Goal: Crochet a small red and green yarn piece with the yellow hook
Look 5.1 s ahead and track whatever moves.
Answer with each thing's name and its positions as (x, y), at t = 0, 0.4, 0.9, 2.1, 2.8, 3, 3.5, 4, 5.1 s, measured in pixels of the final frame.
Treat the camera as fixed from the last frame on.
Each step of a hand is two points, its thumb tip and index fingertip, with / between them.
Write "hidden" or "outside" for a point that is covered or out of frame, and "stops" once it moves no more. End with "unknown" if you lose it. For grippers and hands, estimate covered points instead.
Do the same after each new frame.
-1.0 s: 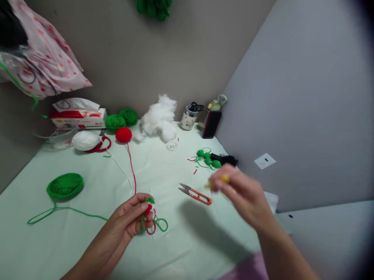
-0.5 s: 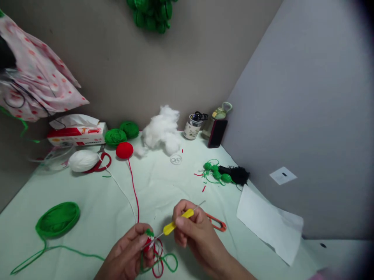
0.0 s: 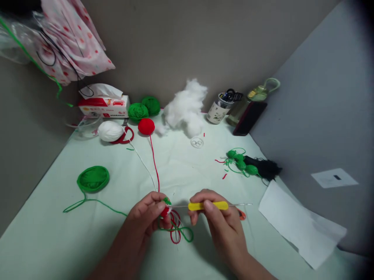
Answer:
yellow crochet hook: (208, 206) (209, 207) (202, 201) (208, 195) (210, 200) (213, 199) (213, 201) (211, 204) (193, 196)
small red, white and green crochet piece: (166, 209) (169, 212) (164, 214) (165, 218) (169, 227) (167, 223) (163, 216) (163, 217) (161, 213)
left hand: (169, 200)/(167, 204) (172, 204)/(168, 206) (171, 202)/(165, 206) (171, 205)/(169, 204) (175, 211)/(172, 215) (171, 206)/(170, 211) (170, 203)/(169, 206) (167, 201)/(169, 203) (167, 200)/(161, 203)
right hand: (203, 200)/(190, 202) (202, 200)/(190, 202) (196, 197)/(190, 198) (214, 189)/(205, 194) (216, 189)/(205, 197) (219, 187)/(208, 195) (223, 197)/(209, 201) (221, 200)/(207, 205) (217, 190)/(211, 190)

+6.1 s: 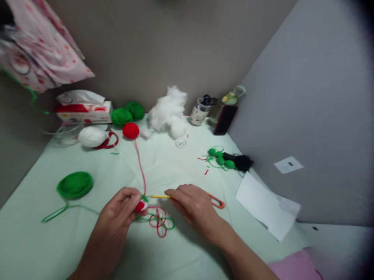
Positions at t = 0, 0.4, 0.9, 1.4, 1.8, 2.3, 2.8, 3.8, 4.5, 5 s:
yellow crochet hook: (167, 197) (167, 196) (190, 187) (190, 197) (180, 209) (251, 218) (268, 269) outside outside outside
small red, white and green crochet piece: (141, 205) (145, 206) (145, 205) (150, 213) (154, 224) (245, 242) outside outside outside outside
green yarn strand: (84, 207) (84, 207) (84, 207) (84, 207) (84, 207) outside outside outside outside (189, 275)
left hand: (147, 192)/(140, 198) (148, 198)/(146, 198) (148, 195)/(148, 198) (152, 200)/(155, 205) (158, 206)/(156, 215) unknown
right hand: (171, 198)/(163, 195) (170, 200)/(165, 204) (180, 193)/(180, 193) (178, 197)/(176, 196) (165, 209)/(158, 211) (245, 230)/(230, 222) outside/(315, 277) outside outside outside

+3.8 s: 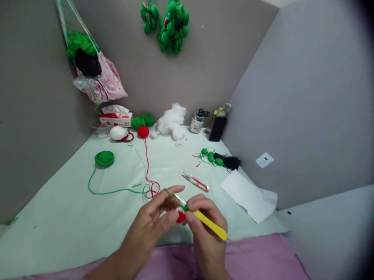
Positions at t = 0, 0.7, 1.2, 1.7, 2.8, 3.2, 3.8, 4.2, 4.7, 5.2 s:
yellow crochet hook: (209, 224) (209, 217) (207, 205) (206, 201) (205, 230) (192, 249) (207, 219) (209, 207) (203, 208) (202, 212)
small red, white and green crochet piece: (182, 215) (182, 217) (181, 208) (182, 210) (177, 213) (176, 208) (175, 209) (171, 209) (173, 212) (175, 215)
left hand: (182, 203)/(183, 186) (184, 215)/(173, 182) (184, 205)/(170, 178) (182, 206)/(171, 179) (182, 208)/(172, 182) (179, 206)/(168, 181) (180, 209)/(172, 183) (174, 205)/(172, 185) (176, 206)/(177, 186) (177, 211)/(176, 193)
right hand: (184, 207)/(188, 210) (188, 211)/(181, 213) (191, 201)/(188, 201) (194, 198)/(189, 199) (182, 219)/(173, 214) (175, 227)/(172, 212) (186, 213)/(177, 209) (195, 204)/(186, 207) (185, 207)/(180, 206) (183, 208)/(178, 208)

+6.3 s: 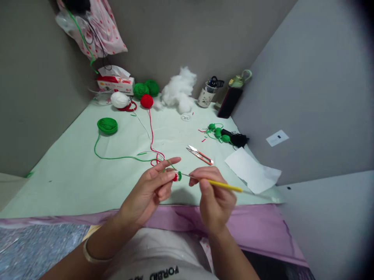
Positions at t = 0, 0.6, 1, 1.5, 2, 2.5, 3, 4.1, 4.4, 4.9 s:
yellow crochet hook: (222, 185) (219, 177) (214, 171) (222, 189) (219, 177) (222, 177) (215, 168) (218, 199) (198, 212) (196, 206)
green yarn strand: (170, 163) (170, 162) (174, 164) (172, 163) (173, 162) (172, 161) (174, 164) (169, 164) (178, 164) (178, 160)
left hand: (181, 173)/(183, 161) (181, 170)/(181, 159) (184, 172)/(185, 162) (185, 174)/(183, 157) (185, 172)/(185, 157) (181, 168)/(181, 157) (183, 173)/(186, 162) (181, 174)/(179, 158) (189, 175)/(185, 157) (190, 171)/(186, 157)
right hand: (198, 178)/(189, 175) (198, 172)/(192, 171) (199, 168)/(191, 169) (199, 180)/(189, 177) (200, 172)/(190, 175) (201, 172)/(194, 171) (204, 166)/(198, 172) (195, 187)/(185, 184) (188, 185)/(180, 180) (185, 185)/(179, 177)

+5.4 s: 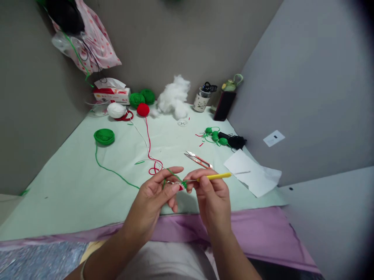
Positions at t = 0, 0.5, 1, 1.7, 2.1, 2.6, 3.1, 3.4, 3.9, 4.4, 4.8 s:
yellow crochet hook: (215, 177) (206, 218) (212, 191) (213, 178) (214, 177) (210, 214) (215, 193) (220, 187) (212, 185) (217, 181) (220, 185)
small red, white and green crochet piece: (182, 185) (174, 185) (178, 185) (179, 186) (177, 186) (176, 186) (180, 186) (174, 182) (179, 188) stops
right hand: (200, 176)/(191, 178) (182, 197)/(172, 191) (189, 184)/(181, 181) (198, 177)/(190, 180) (200, 176)/(192, 182) (186, 195)/(176, 192) (190, 185)/(183, 182) (199, 182)/(191, 181) (195, 181)/(186, 181) (201, 178)/(193, 180) (203, 182)/(193, 185)

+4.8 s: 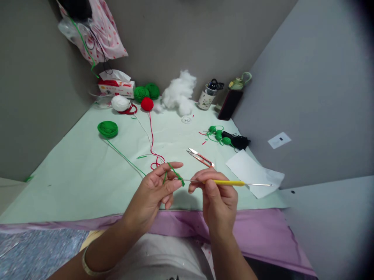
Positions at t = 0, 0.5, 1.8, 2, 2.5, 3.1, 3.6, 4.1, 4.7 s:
yellow crochet hook: (226, 183) (225, 185) (221, 190) (220, 210) (222, 188) (214, 189) (211, 182) (222, 191) (218, 178)
green yarn strand: (172, 168) (172, 168) (165, 165) (162, 166) (162, 167) (170, 167) stops
left hand: (188, 180)/(183, 166) (188, 182)/(180, 160) (183, 179)/(166, 149) (179, 177)/(162, 148) (182, 184)/(165, 152) (188, 183)/(179, 159) (186, 179)/(184, 164) (183, 180)/(180, 164) (185, 178)/(183, 165)
right hand: (208, 178)/(198, 181) (206, 180)/(196, 182) (199, 186)/(189, 184) (195, 195)/(185, 190) (201, 184)/(192, 183) (192, 182)/(184, 179) (195, 177)/(187, 177) (197, 186)/(188, 182) (203, 174)/(194, 176)

